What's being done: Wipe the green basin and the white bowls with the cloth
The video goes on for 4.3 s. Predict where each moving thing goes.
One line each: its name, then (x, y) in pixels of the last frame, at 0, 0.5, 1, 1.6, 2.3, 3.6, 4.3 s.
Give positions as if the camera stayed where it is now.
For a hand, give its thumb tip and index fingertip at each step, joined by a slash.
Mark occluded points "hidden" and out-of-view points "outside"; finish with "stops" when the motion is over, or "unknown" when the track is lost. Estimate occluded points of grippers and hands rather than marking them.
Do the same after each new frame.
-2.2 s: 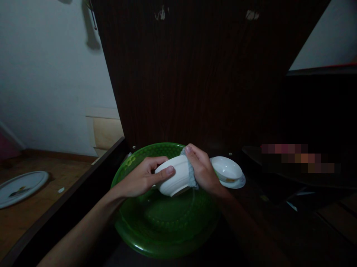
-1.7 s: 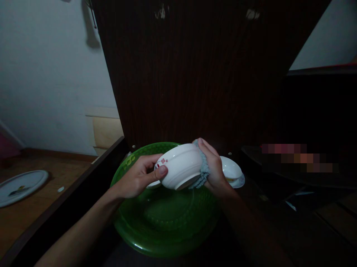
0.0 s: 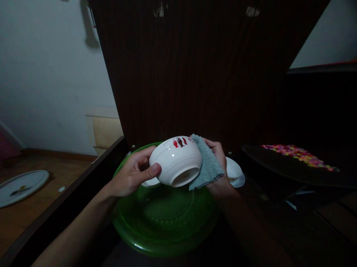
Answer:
white bowl with red fish pattern: (176, 161) (175, 161) (178, 164) (177, 167) (174, 171) (177, 165) (173, 173)
light blue cloth: (207, 164) (203, 161) (201, 160) (197, 160) (188, 167) (202, 160) (188, 167)
left hand: (163, 167)/(171, 158) (163, 171)/(173, 159) (169, 175)/(179, 160) (170, 177)/(179, 166) (171, 178)/(172, 175) (168, 174)/(165, 173) (174, 174)/(170, 177)
right hand: (203, 139)/(196, 138) (198, 143)/(194, 142) (196, 141)/(192, 143) (195, 142)/(190, 146) (189, 148)/(182, 152) (195, 142)/(192, 145) (189, 149)/(183, 155)

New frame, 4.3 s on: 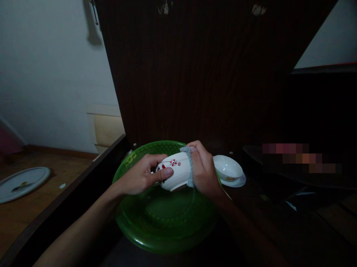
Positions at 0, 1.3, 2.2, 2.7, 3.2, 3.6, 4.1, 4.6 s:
light blue cloth: (190, 165) (200, 160) (184, 169) (203, 163) (196, 164) (185, 168) (193, 168) (203, 165)
left hand: (176, 172)/(172, 175) (173, 173)/(179, 171) (180, 177)/(173, 180) (173, 168)/(175, 168) (174, 170)/(177, 171) (177, 175)/(174, 180) (174, 166)/(170, 173) (172, 166)/(175, 167)
right hand: (191, 148)/(185, 154) (197, 144)/(193, 148) (185, 152)/(180, 160) (195, 145)/(194, 148) (193, 146)/(189, 151) (185, 151)/(181, 159) (190, 147)/(186, 155) (196, 146)/(193, 148)

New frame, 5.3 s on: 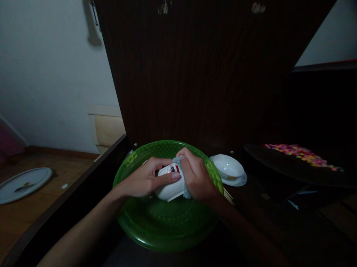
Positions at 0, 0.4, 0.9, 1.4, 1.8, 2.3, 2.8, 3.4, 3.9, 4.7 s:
white bowl with red fish pattern: (171, 182) (177, 176) (180, 167) (179, 169) (178, 172) (175, 175) (178, 168) (177, 173) (175, 176) (175, 173)
light blue cloth: (182, 175) (198, 167) (203, 163) (200, 164) (195, 165) (190, 170) (200, 163) (194, 166) (187, 161) (197, 168)
left hand: (182, 178)/(178, 181) (174, 171)/(172, 174) (171, 167)/(174, 169) (175, 167)/(175, 171) (176, 170)/(174, 174) (179, 171)/(171, 177) (173, 174)/(176, 170) (175, 178)/(175, 176) (178, 180)/(175, 180) (172, 175)/(172, 171)
right hand: (181, 156)/(178, 166) (191, 148)/(188, 155) (199, 144)/(195, 149) (198, 144)/(193, 152) (194, 146)/(189, 154) (190, 150)/(185, 159) (196, 145)/(193, 150) (193, 146)/(189, 155) (189, 151)/(184, 160) (193, 150)/(190, 153)

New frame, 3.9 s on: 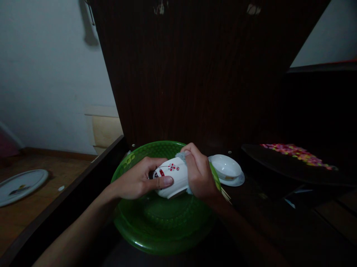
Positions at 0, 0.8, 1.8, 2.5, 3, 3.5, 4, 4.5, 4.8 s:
white bowl with red fish pattern: (172, 177) (172, 174) (176, 177) (173, 181) (176, 172) (163, 156) (163, 157) (151, 155) (154, 163)
light blue cloth: (185, 162) (195, 169) (190, 160) (181, 161) (188, 163) (182, 149) (181, 161) (199, 167) (219, 166)
left hand: (175, 182)/(173, 181) (169, 176)/(169, 173) (177, 188)/(174, 183) (180, 189)/(172, 188) (182, 178)/(174, 181) (177, 177)/(171, 179) (165, 182)/(171, 170) (154, 168)/(153, 166) (152, 173)/(152, 174)
right hand: (186, 152)/(182, 161) (190, 150)/(187, 154) (191, 150)/(186, 157) (186, 156)/(179, 163) (188, 146)/(185, 144) (187, 145)/(190, 150) (178, 167)/(182, 175) (210, 155)/(207, 156) (228, 155)/(230, 155)

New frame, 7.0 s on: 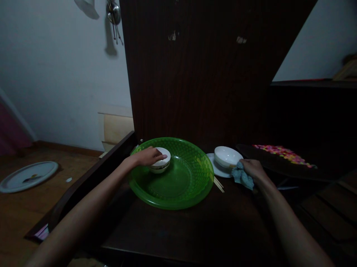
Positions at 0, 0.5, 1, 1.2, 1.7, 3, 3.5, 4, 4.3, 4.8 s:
light blue cloth: (232, 176) (226, 166) (197, 161) (195, 161) (190, 154) (178, 145) (174, 155) (195, 142) (185, 145) (175, 147)
white bowl with pink flower: (216, 156) (204, 139) (177, 137) (175, 135) (168, 135) (181, 147) (179, 145) (176, 145) (179, 146) (179, 147)
left hand: (166, 158)/(162, 164) (169, 138)/(172, 147) (170, 139)/(174, 142) (166, 140)/(171, 139) (162, 139)/(165, 137) (177, 155)/(180, 150) (174, 151)/(176, 146) (172, 146)/(173, 148) (176, 149)/(178, 145) (176, 152)/(175, 136)

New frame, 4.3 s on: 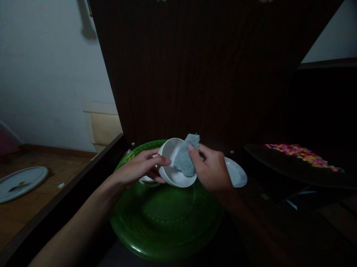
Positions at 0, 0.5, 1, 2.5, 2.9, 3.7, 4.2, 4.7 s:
light blue cloth: (186, 156) (172, 159) (191, 155) (176, 158) (181, 162) (181, 158) (174, 167) (171, 158)
white bowl with pink flower: (177, 162) (177, 164) (169, 158) (176, 168) (176, 166) (178, 165) (178, 161) (176, 155)
left hand: (173, 163)/(177, 154) (174, 169)/(172, 141) (165, 163)/(167, 137) (172, 165)/(177, 147) (173, 170)/(176, 146) (178, 168)/(177, 142) (176, 165)/(173, 143) (174, 155)/(170, 139)
right hand: (190, 148)/(194, 162) (171, 167)/(170, 178) (203, 146)/(207, 159) (177, 167)/(165, 164) (178, 181)/(176, 180) (184, 148)/(179, 151) (175, 168)/(177, 180) (172, 167)/(167, 175)

